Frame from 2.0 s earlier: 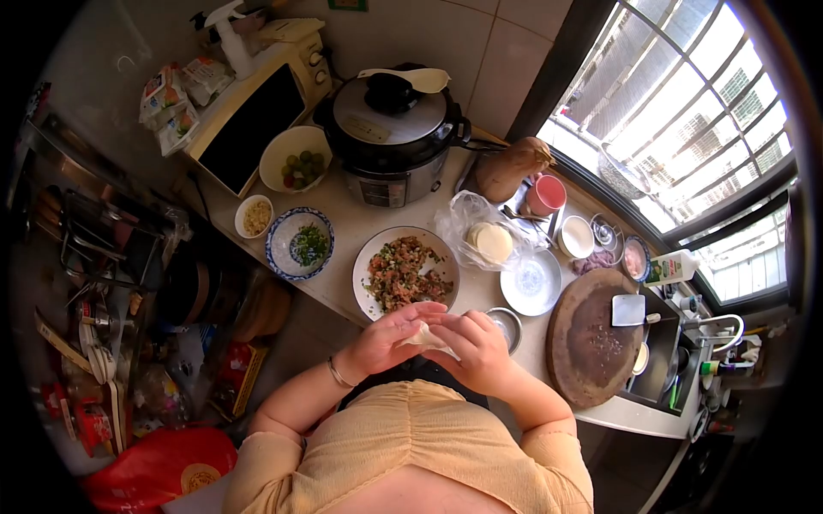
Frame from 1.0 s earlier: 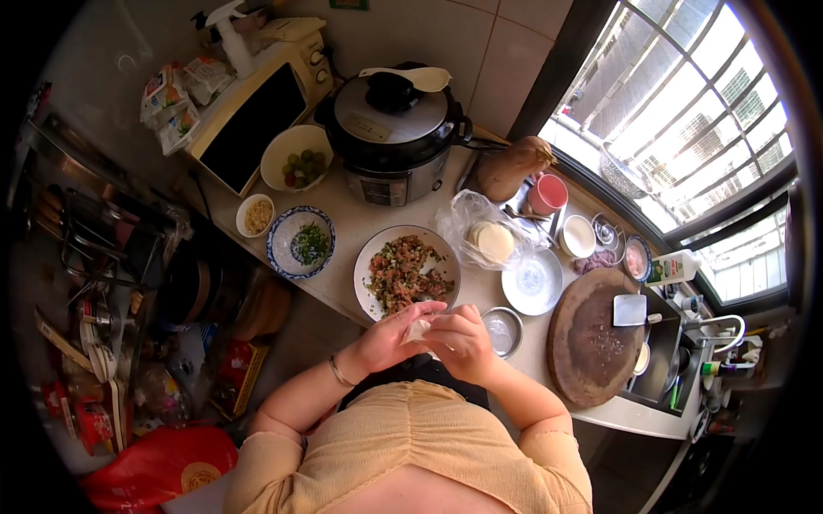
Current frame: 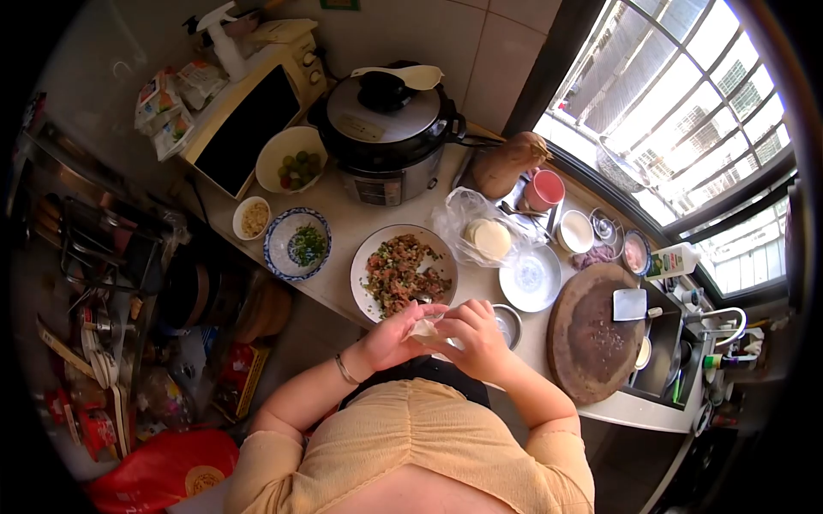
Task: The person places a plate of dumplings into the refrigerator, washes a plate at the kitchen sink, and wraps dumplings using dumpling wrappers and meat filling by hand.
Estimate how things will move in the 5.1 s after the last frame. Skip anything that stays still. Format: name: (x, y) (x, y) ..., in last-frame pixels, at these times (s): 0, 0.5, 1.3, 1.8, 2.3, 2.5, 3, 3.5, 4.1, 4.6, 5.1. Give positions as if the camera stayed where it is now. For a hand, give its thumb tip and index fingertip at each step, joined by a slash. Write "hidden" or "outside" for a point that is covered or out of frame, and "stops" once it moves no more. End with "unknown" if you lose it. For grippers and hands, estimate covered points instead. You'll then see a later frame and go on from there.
folded dumpling: (423, 329) (438, 342) (537, 255) stops
round dumpling wrapper: hidden hidden hidden hidden hidden hidden hidden (490, 233) (494, 233) (447, 301) (439, 307)
left hand: (414, 299)/(449, 310) (431, 315)/(457, 326) (378, 303)/(407, 312) (374, 304)/(402, 314) (335, 301)/(361, 306) (341, 304)/(367, 309) (341, 311)/(366, 314) (347, 312)/(372, 315) (361, 309)/(385, 311) (416, 299)/(427, 295) (414, 303)/(410, 294)
right hand: (435, 346)/(439, 328) (447, 349)/(449, 341) (543, 260)/(545, 261) (538, 255)/(538, 254) (543, 248)/(547, 239) (483, 244)/(489, 232) (483, 247)/(486, 246) (485, 249)/(489, 248) (509, 232)/(509, 234) (473, 282)/(472, 280) (450, 306)/(447, 296)

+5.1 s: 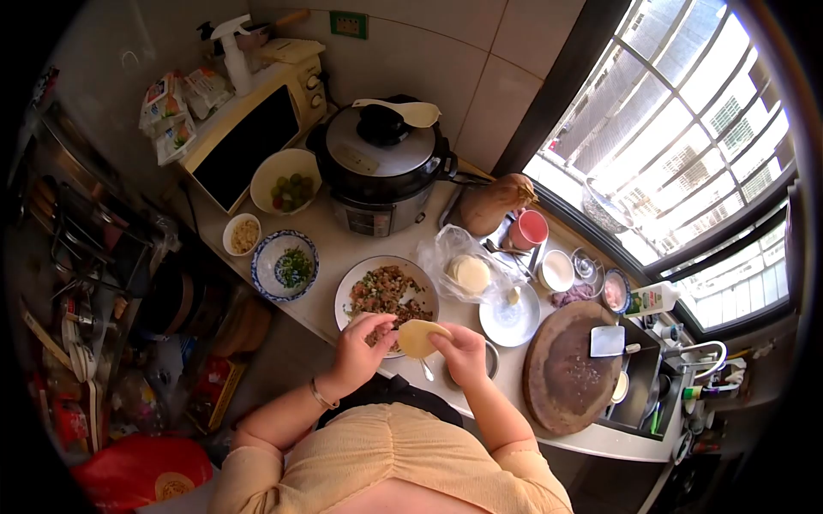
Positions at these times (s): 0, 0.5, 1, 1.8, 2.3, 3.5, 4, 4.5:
left hand: (396, 333)/(394, 324) (406, 347)/(415, 344) (408, 344)/(413, 345) (405, 344)/(411, 346) (403, 349)/(404, 341) (400, 347)/(399, 339) (411, 359)/(415, 357) (407, 358)/(409, 359)
right hand: (431, 338)/(429, 328) (425, 352)/(421, 338) (424, 355)/(420, 342) (421, 356)/(420, 344) (443, 331)/(428, 326) (423, 353)/(425, 343) (422, 359)/(421, 348) (420, 362)/(418, 350)

